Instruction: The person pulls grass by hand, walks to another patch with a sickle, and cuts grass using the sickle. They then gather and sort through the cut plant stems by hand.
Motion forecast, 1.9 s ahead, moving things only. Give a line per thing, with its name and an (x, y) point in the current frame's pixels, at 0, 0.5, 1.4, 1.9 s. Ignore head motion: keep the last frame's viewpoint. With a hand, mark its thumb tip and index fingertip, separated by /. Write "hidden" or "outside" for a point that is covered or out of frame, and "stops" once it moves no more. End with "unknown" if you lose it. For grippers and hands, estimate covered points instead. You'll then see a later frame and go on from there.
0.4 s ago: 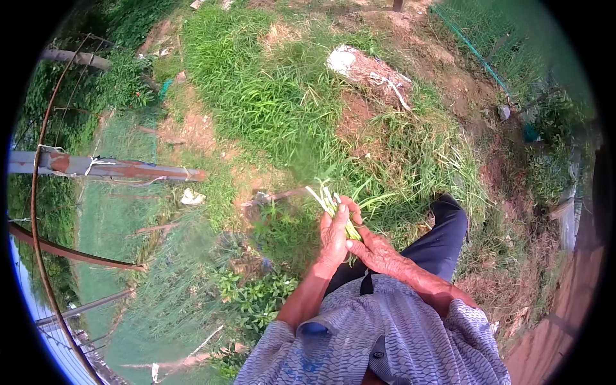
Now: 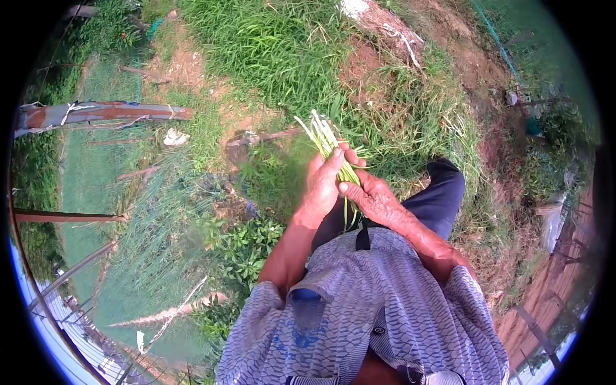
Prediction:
bunch of green plant stems: (333, 157) (273, 151) (259, 192) (286, 210)
left hand: (337, 151)/(346, 145) (272, 141)/(284, 151) (268, 193)/(266, 196) (286, 224)/(282, 225)
right hand: (347, 183)/(344, 176) (387, 169)/(392, 147) (509, 159)/(510, 151) (455, 216)/(453, 216)

